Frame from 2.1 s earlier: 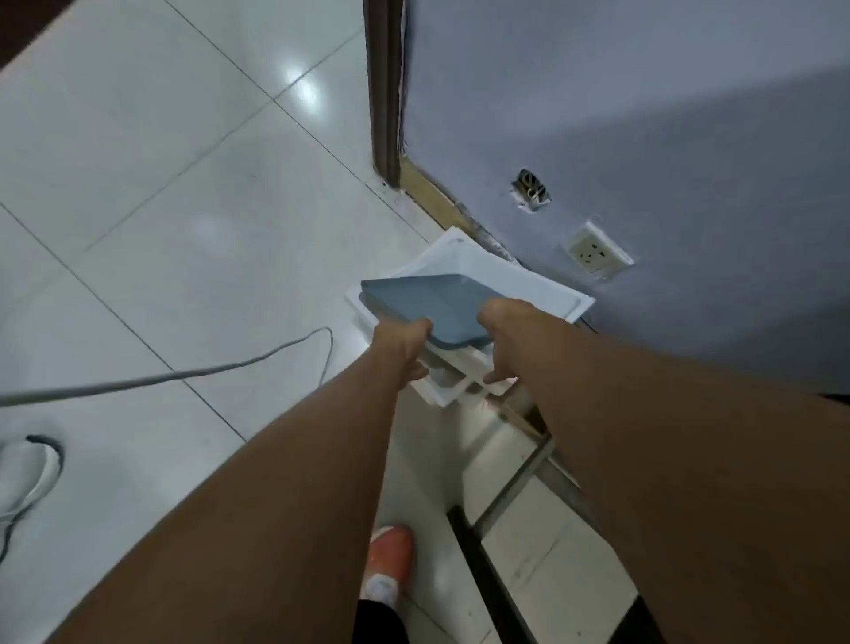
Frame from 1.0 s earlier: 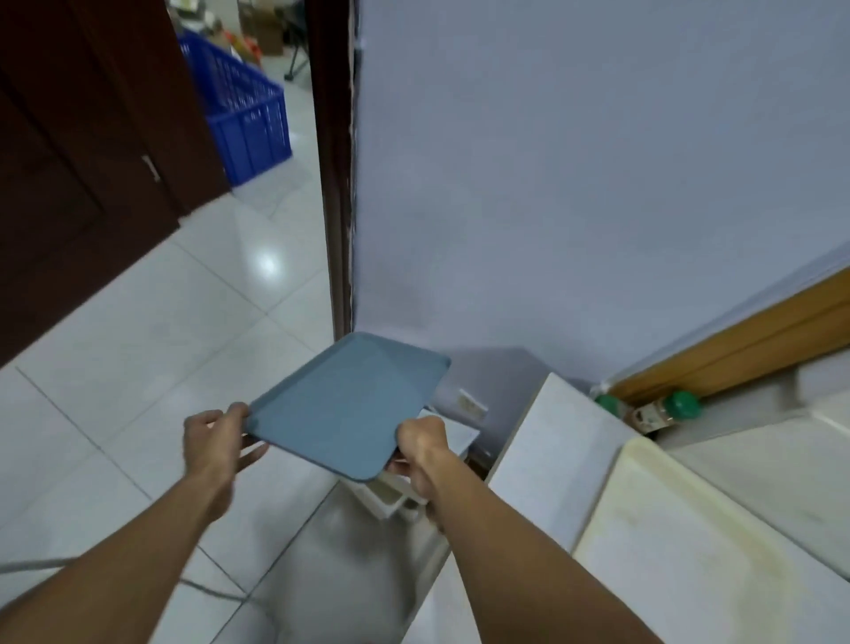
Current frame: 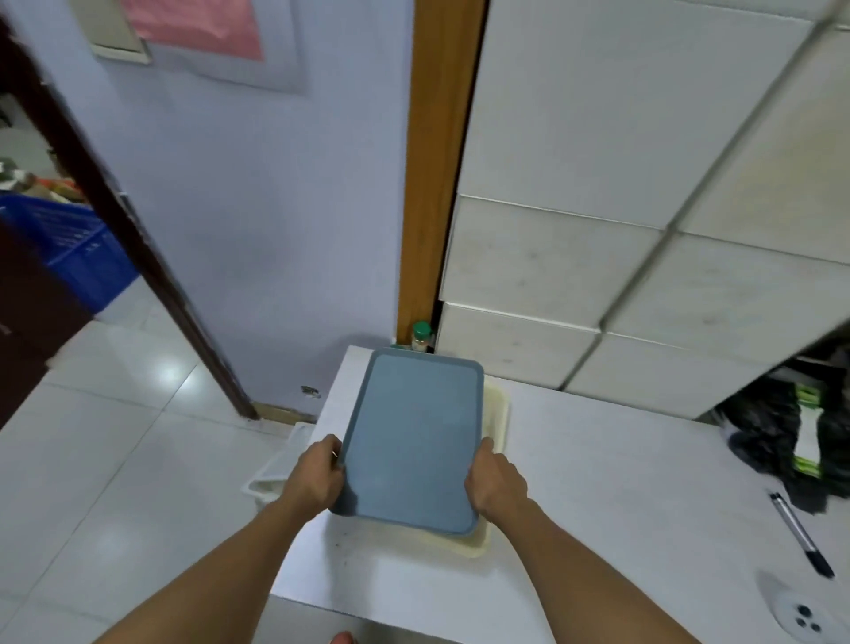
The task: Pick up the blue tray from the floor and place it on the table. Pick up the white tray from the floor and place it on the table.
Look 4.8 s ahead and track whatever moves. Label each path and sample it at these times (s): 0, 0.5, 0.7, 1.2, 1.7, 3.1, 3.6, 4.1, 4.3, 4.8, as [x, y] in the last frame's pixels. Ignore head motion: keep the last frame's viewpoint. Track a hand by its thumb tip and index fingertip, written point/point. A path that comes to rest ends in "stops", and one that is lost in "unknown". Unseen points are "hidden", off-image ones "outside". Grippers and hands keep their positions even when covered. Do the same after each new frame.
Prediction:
blue tray: [413, 440] [436, 456] [434, 459] [437, 451] [451, 458] hidden hidden [479, 430] stops
white plastic tray: [282, 465] [282, 465] [282, 465] [282, 465] [282, 465] [299, 450] [300, 450] [237, 427] [232, 398] [251, 356]
left hand: [331, 467]/[340, 463] [370, 464]/[374, 458] [369, 469]/[370, 461] [379, 461]/[370, 442] [389, 479]/[386, 461] [259, 509]/[266, 510] [266, 490]/[272, 498] [241, 466]/[234, 472] [197, 456]/[199, 437] [168, 428]/[180, 397]
right hand: [478, 470]/[483, 450] [490, 497]/[497, 475] [489, 498]/[493, 480] [489, 488]/[496, 467] [513, 485]/[515, 470] [315, 483]/[317, 481] [294, 470]/[307, 469] [258, 461]/[262, 464] [269, 409]/[300, 403] [343, 390]/[344, 370]

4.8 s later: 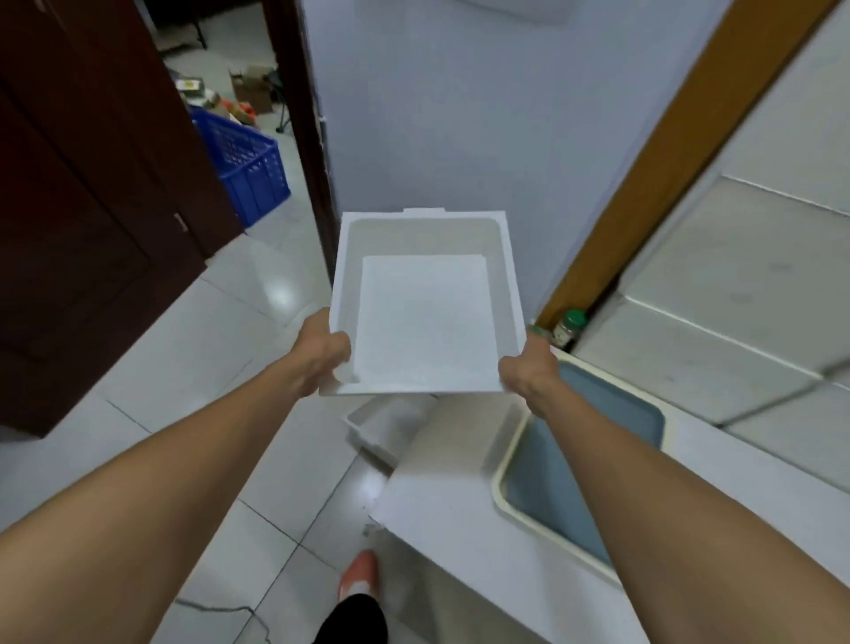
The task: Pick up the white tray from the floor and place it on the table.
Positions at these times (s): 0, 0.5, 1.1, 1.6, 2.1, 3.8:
white plastic tray: [425, 305] [563, 428] [599, 454] [591, 451] [608, 439] [608, 439]
white plastic tray: [378, 405] [378, 405] [378, 405] [378, 405] [378, 405] [393, 416]
left hand: [344, 355]/[354, 328] [489, 467]/[492, 401] [533, 465]/[536, 426] [531, 447]/[527, 411] [511, 406]/[501, 395] [342, 466]/[344, 472]
right hand: [507, 364]/[506, 343] [659, 535]/[693, 465] [704, 557]/[724, 515] [679, 540]/[693, 517] [627, 448]/[637, 421] [390, 445]/[395, 456]

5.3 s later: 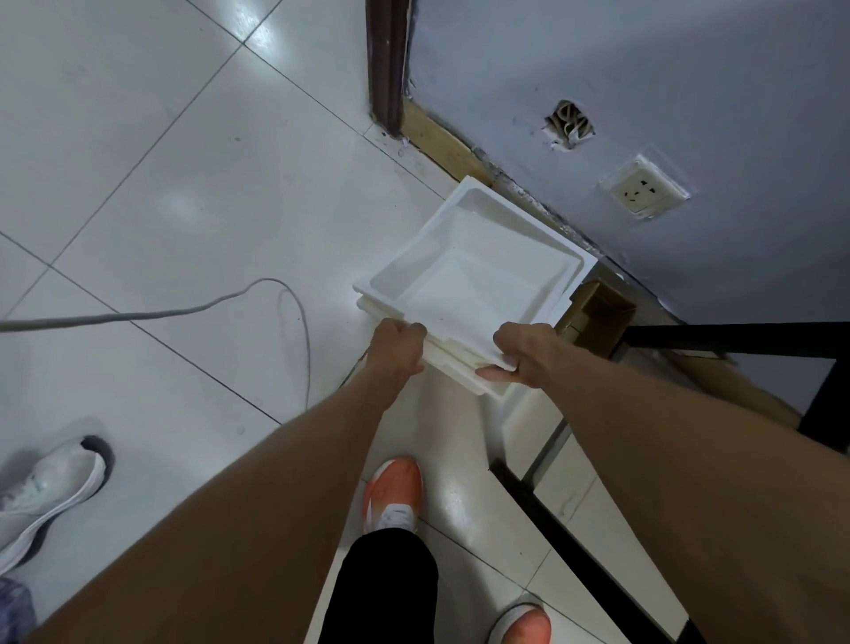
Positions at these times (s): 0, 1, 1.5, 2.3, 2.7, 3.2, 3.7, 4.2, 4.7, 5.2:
white plastic tray: [475, 276] [464, 252] outside hidden hidden hidden outside outside outside outside
left hand: [421, 329]/[416, 326] [353, 265]/[329, 258] unknown
right hand: [491, 345]/[499, 333] [570, 327]/[583, 323] outside unknown

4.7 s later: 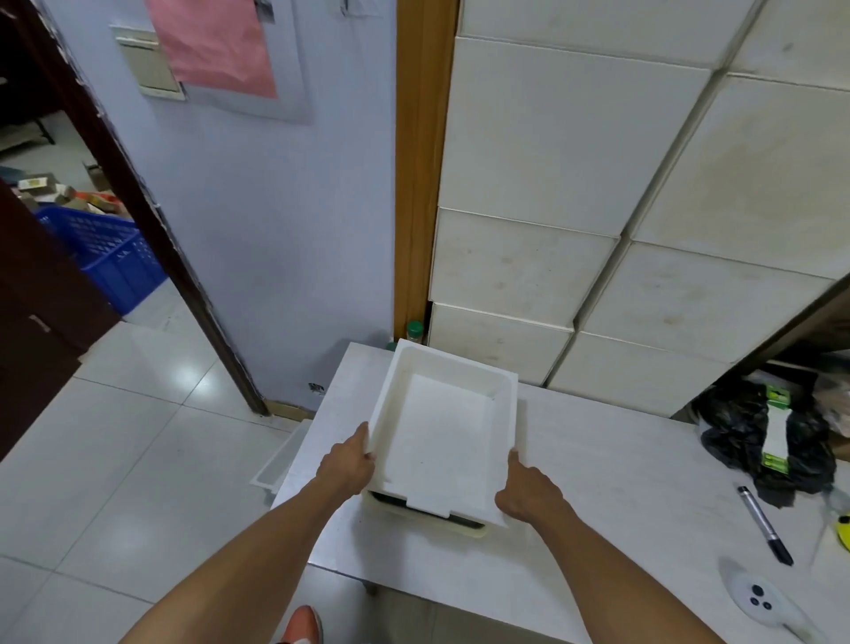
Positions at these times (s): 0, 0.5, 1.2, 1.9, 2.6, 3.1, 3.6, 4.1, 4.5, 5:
white plastic tray: [444, 433] [472, 420] stops
white plastic tray: [283, 461] [283, 461] [283, 461] [283, 461] [263, 455] [217, 438] [188, 421] [287, 400] [438, 416] [448, 428]
left hand: [369, 451]/[363, 423] [267, 440]/[268, 463] [188, 481]/[196, 493] [258, 518]/[263, 518] [232, 497]/[234, 503] [197, 484]/[183, 493] [140, 492]/[145, 467] [217, 475]/[217, 431] [358, 451]/[357, 387] [384, 451]/[374, 392]
right hand: [505, 495]/[516, 445] [402, 435]/[409, 415] [226, 488]/[228, 496] [307, 486]/[318, 486] [297, 482]/[304, 478] [265, 463]/[266, 458] [253, 437]/[259, 429] [364, 433]/[387, 371] [496, 473]/[527, 411] [506, 473]/[527, 421]

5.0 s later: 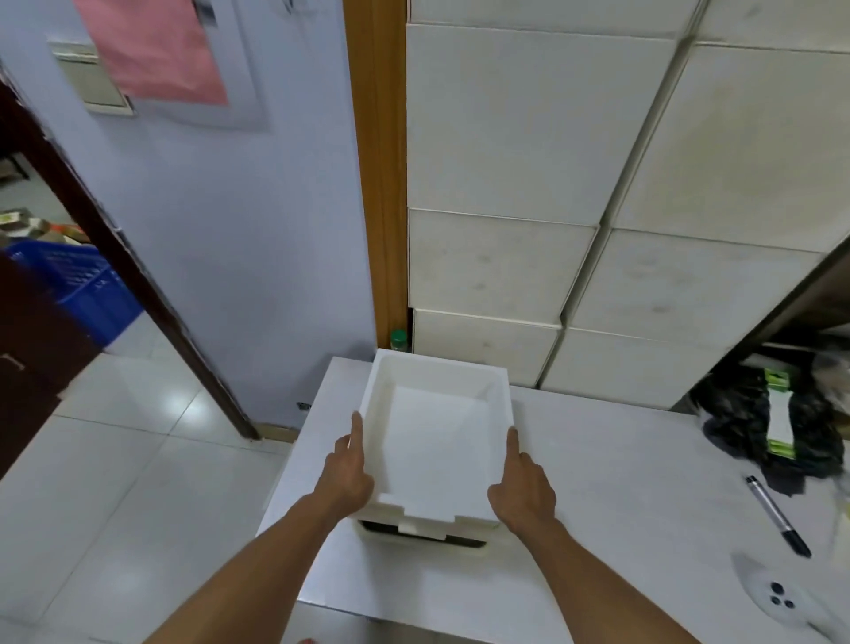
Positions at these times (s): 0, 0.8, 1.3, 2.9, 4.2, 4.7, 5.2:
white plastic tray: [434, 441] [431, 413] stops
white plastic tray: [275, 477] [275, 477] [275, 477] [307, 477] [282, 363] [397, 380] [421, 393]
left hand: [367, 472]/[353, 408] [306, 430]/[313, 406] [175, 488]/[179, 480] [275, 545]/[280, 546] [191, 402]/[205, 367] [315, 404]/[323, 365] [353, 409]/[341, 352]
right hand: [499, 484]/[518, 426] [420, 413]/[414, 410] [224, 456]/[218, 466] [304, 514]/[322, 514] [342, 369]/[361, 359] [470, 427]/[491, 361] [502, 433]/[515, 370]

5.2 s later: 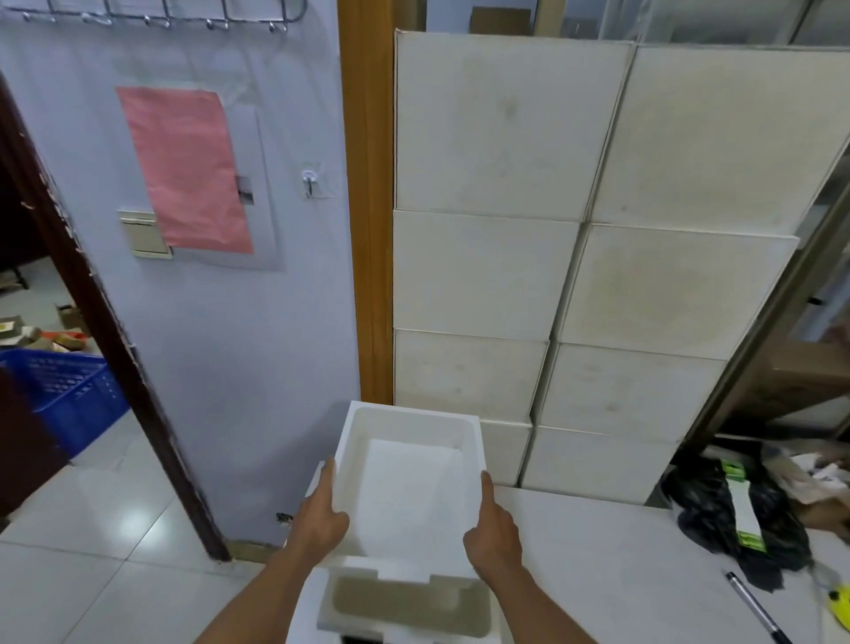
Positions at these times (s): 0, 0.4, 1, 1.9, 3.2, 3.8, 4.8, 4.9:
white plastic tray: [406, 494] [419, 515] [422, 546] [411, 543] hidden hidden hidden hidden
white plastic tray: [259, 606] [259, 606] [259, 606] [259, 606] [259, 606] [259, 606] [221, 616] [201, 615]
left hand: [343, 513]/[333, 457] [349, 525]/[344, 463] [349, 568]/[342, 508] [284, 568]/[291, 563] outside outside outside outside
right hand: [482, 532]/[490, 469] [480, 565]/[499, 504] [485, 582]/[498, 526] [454, 576]/[449, 552] [222, 641]/outside outside outside outside

